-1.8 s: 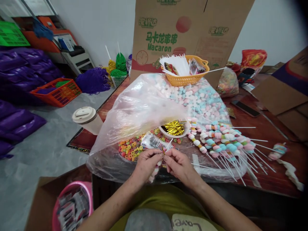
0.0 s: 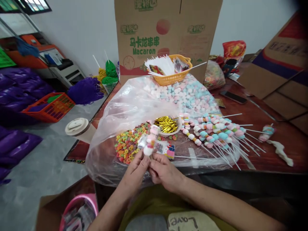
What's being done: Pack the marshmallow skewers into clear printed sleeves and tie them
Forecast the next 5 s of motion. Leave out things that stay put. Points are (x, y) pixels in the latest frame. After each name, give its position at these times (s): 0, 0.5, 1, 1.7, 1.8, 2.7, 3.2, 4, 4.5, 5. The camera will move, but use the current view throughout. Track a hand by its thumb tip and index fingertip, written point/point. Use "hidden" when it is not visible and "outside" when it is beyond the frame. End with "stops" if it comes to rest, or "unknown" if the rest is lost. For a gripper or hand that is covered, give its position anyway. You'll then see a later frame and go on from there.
marshmallow skewer in printed sleeve: (151, 142) (203, 157) hidden hidden hidden hidden hidden hidden hidden hidden
clear printed sleeve: (160, 147) (160, 147) (160, 147) (160, 171) (162, 172) (173, 153) (164, 156) (170, 211) (182, 205) (181, 181)
pink, white and yellow marshmallow skewer: hidden hidden hidden hidden hidden (201, 141) (198, 157) (182, 207) (188, 196) (182, 178)
left hand: (148, 156)/(153, 151) (177, 167)/(172, 171) (161, 143)/(161, 145) (172, 166)/(168, 169) (174, 168)/(171, 171) (168, 156)/(170, 157) (158, 159)/(163, 159) (172, 211)/(167, 197) (184, 212)/(173, 194) (186, 193)/(177, 180)
right hand: (145, 161)/(152, 171) (196, 165)/(194, 163) unknown

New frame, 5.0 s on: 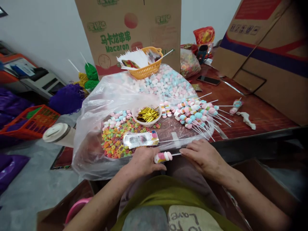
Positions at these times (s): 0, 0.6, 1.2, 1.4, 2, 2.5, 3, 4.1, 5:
clear printed sleeve: (157, 158) (159, 152) (160, 151) (163, 148) (166, 148) (158, 151) (156, 153) (127, 144) (141, 138)
pink, white and yellow marshmallow skewer: (161, 157) (163, 151) (164, 149) (165, 147) (166, 148) (158, 151) (156, 153) (127, 144) (141, 138)
left hand: (166, 169)/(159, 161) (156, 155)/(157, 145) (165, 159)/(161, 155) (163, 146)/(161, 148) (172, 153)/(174, 143) (164, 141)/(164, 150) (163, 141)/(164, 150) (130, 131)/(130, 137) (142, 124)/(143, 127)
right hand: (183, 155)/(181, 158) (184, 147)/(183, 152) (185, 146)/(186, 151) (183, 146)/(185, 152) (175, 146)/(176, 151) (174, 134)/(172, 130) (161, 136)/(163, 141) (149, 117)/(151, 115) (153, 125)/(154, 128)

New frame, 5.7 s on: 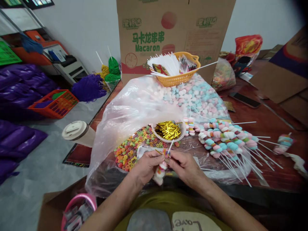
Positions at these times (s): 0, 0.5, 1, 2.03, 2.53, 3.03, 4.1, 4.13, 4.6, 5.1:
clear printed sleeve: (161, 170) (162, 171) (177, 164) (173, 185) hidden hidden hidden hidden hidden hidden
pink, white and yellow marshmallow skewer: (161, 170) (162, 171) (177, 163) (173, 183) hidden hidden hidden hidden hidden hidden
gold twist tie: (166, 155) (166, 153) (179, 150) hidden hidden hidden hidden hidden hidden hidden
clear printed sleeve: (148, 152) (148, 152) (148, 152) (148, 152) (148, 152) (170, 156) (181, 154) (182, 153) (186, 159) (189, 164)
pink, white and blue marshmallow skewer: hidden hidden hidden hidden hidden hidden (221, 150) (221, 149) (200, 158) (204, 170)
left hand: (165, 158)/(165, 161) (167, 152)/(164, 150) (146, 145)/(161, 162) (180, 171)/(178, 185) (220, 192)/(216, 192) (161, 151)/(162, 152) (165, 157)/(169, 155) (165, 157)/(170, 155) (167, 157)/(169, 156) (173, 160)/(173, 158)
right hand: (167, 159)/(167, 163) (169, 155)/(171, 162) (176, 160)/(178, 170) (176, 175)/(176, 181) (231, 197)/(230, 205) (247, 188)/(242, 188) (231, 155)/(228, 158) (232, 155)/(229, 158) (240, 172)/(225, 167) (238, 176)/(226, 172)

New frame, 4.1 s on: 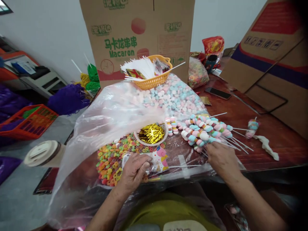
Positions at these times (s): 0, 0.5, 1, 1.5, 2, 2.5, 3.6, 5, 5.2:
clear printed sleeve: (153, 161) (153, 165) (158, 169) (160, 165) (164, 165) (168, 166) (159, 178) (128, 184) (131, 182)
pink, white and blue marshmallow skewer: (201, 144) (181, 158) (186, 170) (176, 167) (171, 165) (169, 166) (159, 178) (129, 184) (133, 181)
left hand: (147, 164)/(152, 161) (147, 165)/(151, 162) (154, 167)/(156, 164) (167, 178)/(161, 163) (168, 167)/(163, 160) (185, 180)/(179, 168) (167, 167)/(167, 179) (134, 168)/(136, 169) (137, 165)/(140, 166)
right hand: (211, 148)/(209, 152) (215, 165)/(203, 163) (214, 169)/(204, 168) (202, 171)/(199, 175) (201, 171)/(199, 178) (187, 163)/(188, 168) (166, 166)/(168, 170) (153, 129)/(152, 132) (155, 136)/(154, 139)

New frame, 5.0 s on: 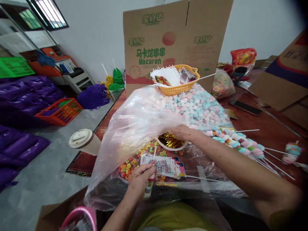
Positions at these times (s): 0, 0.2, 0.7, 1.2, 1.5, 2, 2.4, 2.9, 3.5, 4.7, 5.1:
clear printed sleeve: (150, 182) (155, 180) (171, 193) (174, 208) (173, 175) (168, 178) (174, 166) (201, 177) hidden hidden hidden
pink, white and blue marshmallow skewer: (150, 182) (155, 180) (171, 193) (174, 208) (173, 175) (168, 178) (174, 166) (201, 177) hidden hidden hidden
gold twist tie: hidden (175, 136) (169, 171) (177, 192) (174, 165) hidden hidden hidden hidden hidden hidden
clear printed sleeve: (163, 166) (163, 166) (163, 166) (163, 166) (163, 166) (163, 166) (163, 166) (163, 166) (172, 168) (182, 165) (186, 179)
pink, green and white marshmallow skewer: hidden hidden hidden hidden hidden hidden hidden hidden hidden (223, 162) (210, 182)
left hand: (156, 168)/(156, 170) (161, 165)/(161, 167) (175, 177)/(174, 184) (178, 196)/(176, 190) (171, 168)/(163, 160) (153, 163)/(169, 171) (166, 178)/(169, 191) (194, 204)/(187, 205) (171, 165)/(169, 168) (172, 172)/(175, 170) (179, 180)/(178, 173)
right hand: (173, 134)/(172, 136) (178, 141)/(175, 144) (176, 175)/(176, 177) (180, 196)/(179, 204) (178, 171)/(176, 177) (169, 185)/(167, 190) (173, 180)/(170, 186) (202, 186)/(195, 180) (231, 190)/(232, 178) (250, 176)/(240, 167) (252, 185)/(230, 177)

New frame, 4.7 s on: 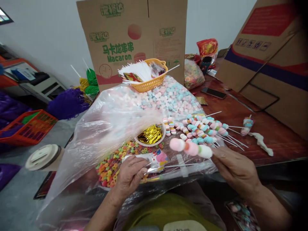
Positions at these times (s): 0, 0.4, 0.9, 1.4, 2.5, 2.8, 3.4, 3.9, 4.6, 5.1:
clear printed sleeve: (151, 161) (155, 173) (164, 172) (163, 170) (147, 189) (141, 193) (132, 178) (131, 179) (135, 175) (131, 179)
pink, green and white marshmallow skewer: (191, 148) (182, 169) (166, 171) (163, 170) (148, 188) (143, 192) (134, 178) (134, 178) (138, 173) (134, 178)
left hand: (145, 169)/(149, 167) (152, 176)/(153, 169) (175, 184)/(167, 172) (173, 181)/(170, 162) (162, 173)/(158, 186) (160, 185)/(159, 192) (139, 164)/(141, 170) (138, 161)/(142, 164) (142, 156)/(146, 155) (137, 160)/(140, 164)
right hand: (211, 156)/(203, 150) (214, 163)/(197, 160) (187, 166)/(183, 170) (171, 169)/(173, 174) (164, 162)/(160, 160) (162, 179)/(161, 180) (156, 133)/(158, 136) (151, 131)/(150, 133) (155, 131)/(154, 134) (151, 132)/(152, 135)

